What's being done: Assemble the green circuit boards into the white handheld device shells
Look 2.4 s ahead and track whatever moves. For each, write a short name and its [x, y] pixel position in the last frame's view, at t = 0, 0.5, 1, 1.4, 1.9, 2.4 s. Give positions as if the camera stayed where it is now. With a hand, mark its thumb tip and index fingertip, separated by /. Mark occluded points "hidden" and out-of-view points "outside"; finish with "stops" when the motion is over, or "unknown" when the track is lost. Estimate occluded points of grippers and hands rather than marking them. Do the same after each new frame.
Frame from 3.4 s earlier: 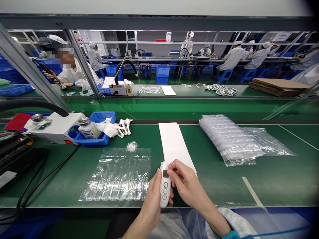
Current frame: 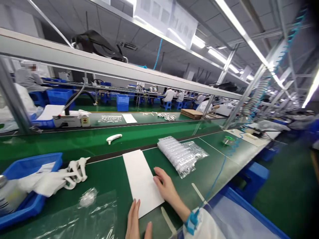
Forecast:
right hand: [155, 177]/[152, 169] [153, 184]/[150, 174] [155, 183]/[150, 178] [147, 161]/[144, 162] [138, 150]/[139, 151] [141, 148]/[141, 150]

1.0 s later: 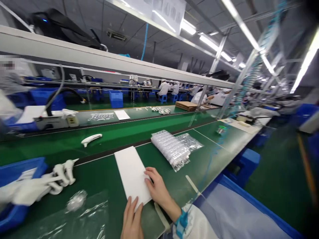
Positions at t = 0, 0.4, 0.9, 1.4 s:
right hand: [147, 180]/[143, 175] [139, 158]/[137, 159] [131, 147]/[132, 148] [134, 145]/[134, 148]

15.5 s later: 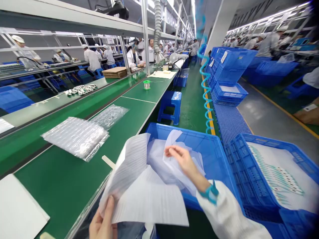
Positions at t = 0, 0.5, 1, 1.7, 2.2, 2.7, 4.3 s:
ribbed white foam sheets: [142, 186] [133, 191] [121, 198] [107, 213] [100, 212] [120, 216] [134, 202]
folded white foam sheet: [179, 159] [182, 161] [183, 162] [137, 187] [126, 196] hidden hidden

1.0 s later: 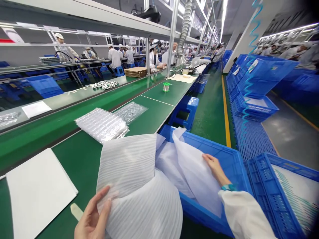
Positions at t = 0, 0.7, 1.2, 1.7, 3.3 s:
ribbed white foam sheets: [140, 189] [124, 200] [118, 197] [139, 206] [148, 197]
folded white foam sheet: [197, 169] [154, 183] [143, 189] hidden hidden
left hand: [109, 197]/[107, 189] [126, 206]/[123, 193] [117, 212]/[115, 197] [120, 210]/[120, 189] [107, 201]/[111, 197]
right hand: [203, 151]/[202, 154] [170, 182]/[168, 177] unknown

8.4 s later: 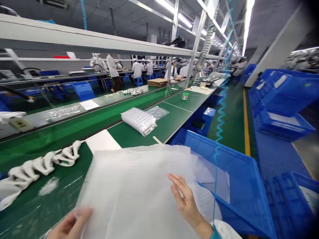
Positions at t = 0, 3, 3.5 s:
ribbed white foam sheets: [142, 193] [136, 211] [129, 215]

